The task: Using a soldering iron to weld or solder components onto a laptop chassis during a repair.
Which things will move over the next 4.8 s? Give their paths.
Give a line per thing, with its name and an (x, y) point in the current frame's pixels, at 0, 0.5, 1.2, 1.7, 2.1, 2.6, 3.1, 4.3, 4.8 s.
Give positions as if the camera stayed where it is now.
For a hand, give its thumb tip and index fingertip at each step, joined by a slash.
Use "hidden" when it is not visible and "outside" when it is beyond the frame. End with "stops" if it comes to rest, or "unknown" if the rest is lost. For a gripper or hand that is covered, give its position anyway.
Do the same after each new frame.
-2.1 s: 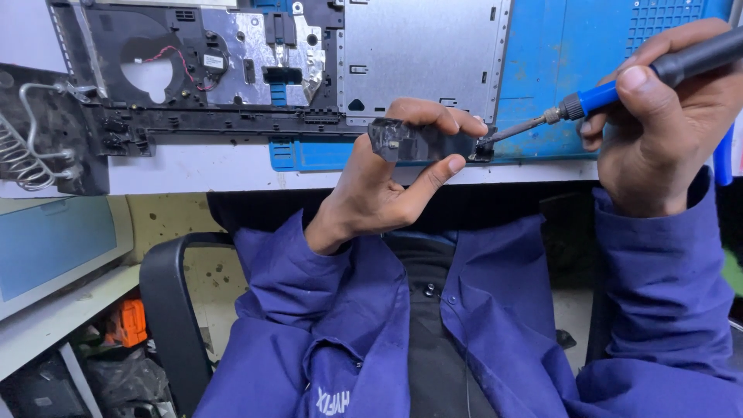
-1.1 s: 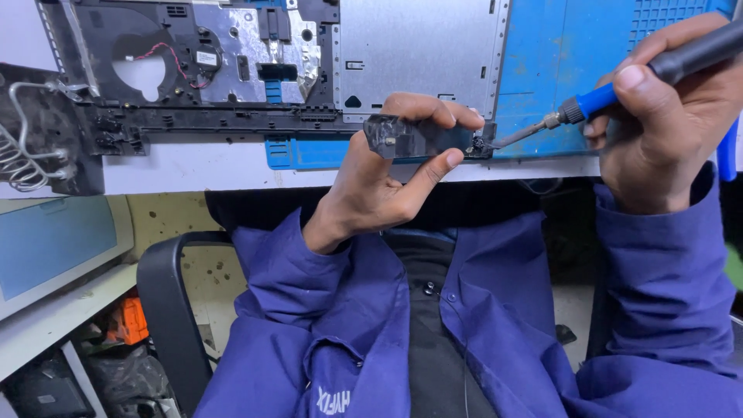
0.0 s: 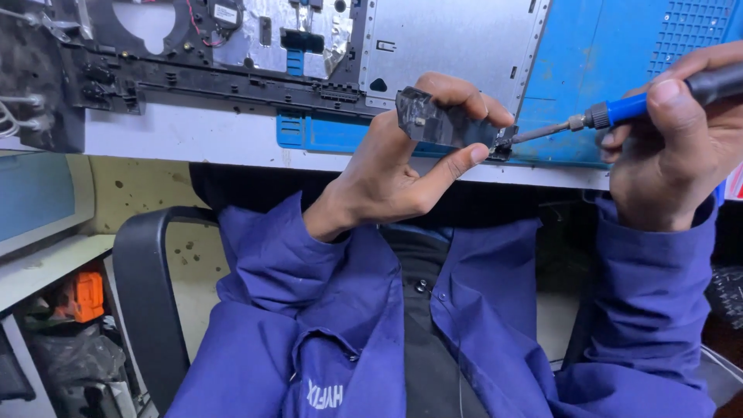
blue and black soldering iron: (626, 109) (628, 112) (626, 113) (628, 109) (633, 109) (643, 104) (641, 141) (618, 139) (620, 140)
right hand: (661, 84)/(673, 77) (660, 86)/(673, 84) (661, 91)/(671, 83) (658, 85)/(667, 81) (668, 86)/(678, 78) (683, 82)/(675, 72) (684, 103)/(682, 111) (647, 117)/(657, 120) (650, 120)/(657, 119)

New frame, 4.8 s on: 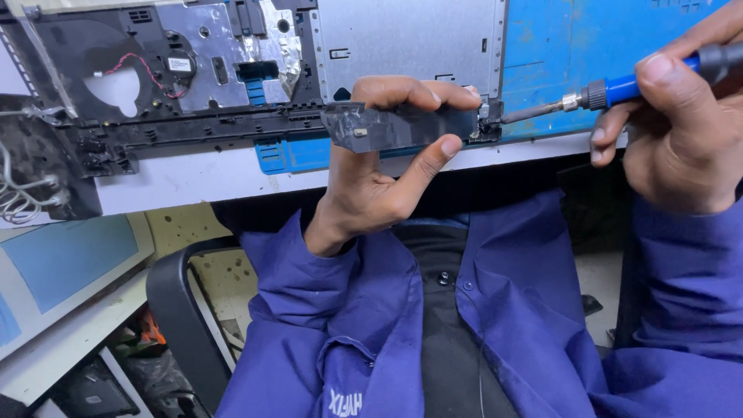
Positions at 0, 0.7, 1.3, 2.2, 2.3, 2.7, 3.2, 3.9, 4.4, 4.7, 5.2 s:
blue and black soldering iron: (623, 88) (621, 88) (623, 88) (631, 56) (620, 57) (615, 57) (621, 59) (627, 59) (634, 58) (641, 64) (640, 71)
right hand: (653, 59)/(666, 54) (650, 60)/(654, 59) (654, 63)/(655, 62) (660, 42)/(652, 34) (648, 42)/(644, 33) (639, 42)/(638, 30) (642, 39)/(640, 34) (648, 39)/(645, 36) (661, 37)/(647, 37) (666, 43)/(654, 45) (668, 52)/(651, 57)

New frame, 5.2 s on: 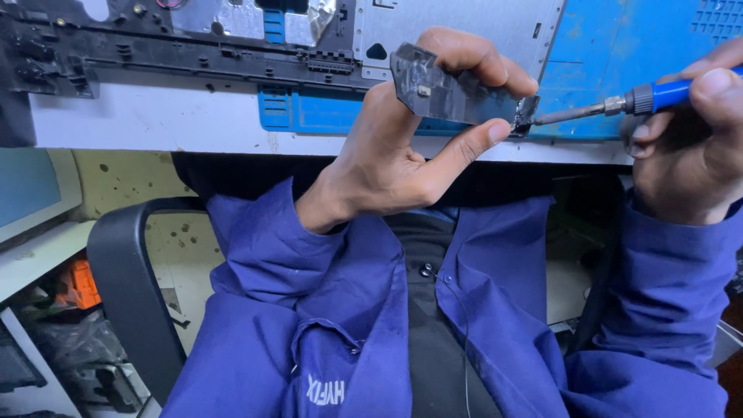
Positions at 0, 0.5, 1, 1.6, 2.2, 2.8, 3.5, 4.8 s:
blue and black soldering iron: (671, 93) (686, 89) (677, 98) (671, 102) (674, 101) (675, 97) (679, 97) (673, 103)
right hand: (707, 79)/(682, 81) (719, 75)/(661, 147) (719, 74)/(651, 151) (709, 76)/(675, 106) (710, 78)/(670, 133) (712, 74)/(653, 149) (718, 78)/(673, 101) (706, 84)/(660, 118)

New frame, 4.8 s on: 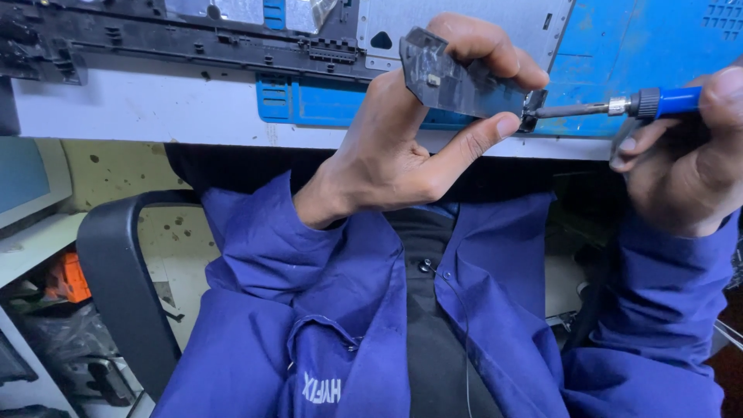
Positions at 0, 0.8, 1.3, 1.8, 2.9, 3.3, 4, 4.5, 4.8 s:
blue and black soldering iron: (679, 101) (677, 99) (679, 104) (679, 106) (681, 105) (683, 106) (698, 109) (707, 85) (693, 76)
left hand: (515, 117)/(511, 71) (512, 117)/(505, 70) (513, 117)/(508, 70) (513, 119)/(508, 73) (514, 117)/(510, 70) (512, 117)/(509, 70) (513, 120)/(511, 71) (504, 124)/(497, 72) (501, 124)/(496, 75)
right hand: (714, 82)/(665, 116) (707, 90)/(682, 100) (709, 92)/(669, 130) (711, 98)/(679, 124) (709, 94)/(670, 127) (715, 92)/(665, 145) (724, 102)/(688, 124) (741, 84)/(732, 76) (728, 72)/(720, 62)

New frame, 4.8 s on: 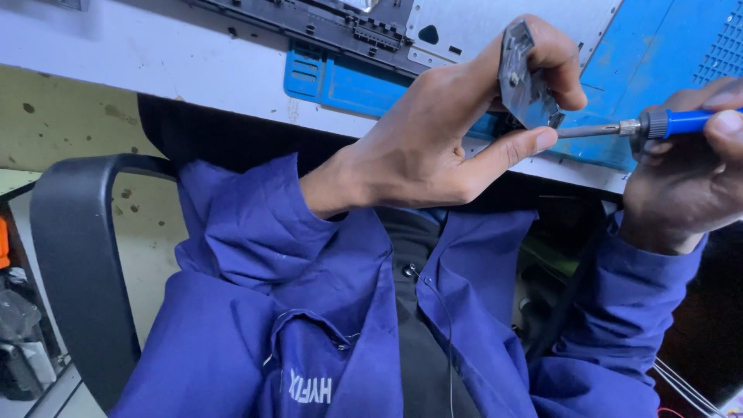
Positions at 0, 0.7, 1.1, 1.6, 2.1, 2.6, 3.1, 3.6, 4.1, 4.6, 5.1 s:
blue and black soldering iron: (687, 122) (700, 128) (709, 135) (683, 160) (676, 172) (666, 172) (669, 178) (672, 179) (689, 183) (701, 139) (669, 146)
right hand: (720, 124)/(710, 114) (731, 129)/(720, 119) outside/(728, 106) (725, 145)/(687, 172) (723, 165)/(731, 161) (714, 163)/(712, 161) (719, 173)/(690, 187) (710, 167)/(668, 196) (727, 176)/(678, 208) outside/(727, 126) (720, 122)/(717, 132)

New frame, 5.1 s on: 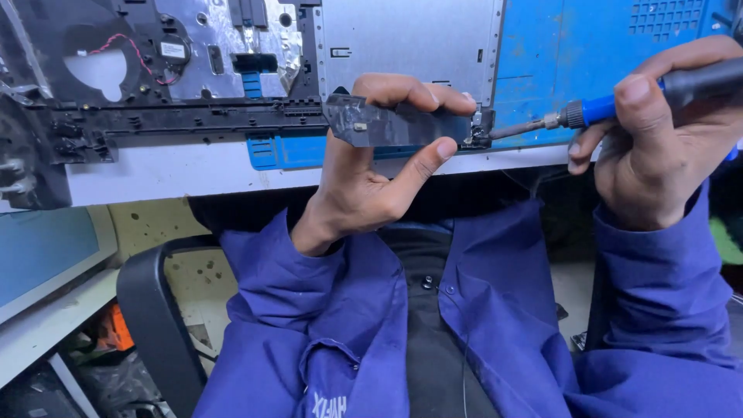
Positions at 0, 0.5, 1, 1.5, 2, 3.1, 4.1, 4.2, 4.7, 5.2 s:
blue and black soldering iron: (600, 109) (615, 91) (613, 88) (607, 93) (600, 96) (609, 92) (611, 96) (605, 101) (614, 93) (610, 97)
right hand: (630, 76)/(649, 81) (650, 56)/(649, 65) (645, 52)/(647, 60) (639, 55)/(642, 64) (629, 60)/(633, 65) (641, 60)/(644, 69) (644, 63)/(641, 74) (638, 67)/(642, 71) (646, 58)/(639, 72) (642, 61)/(638, 74)

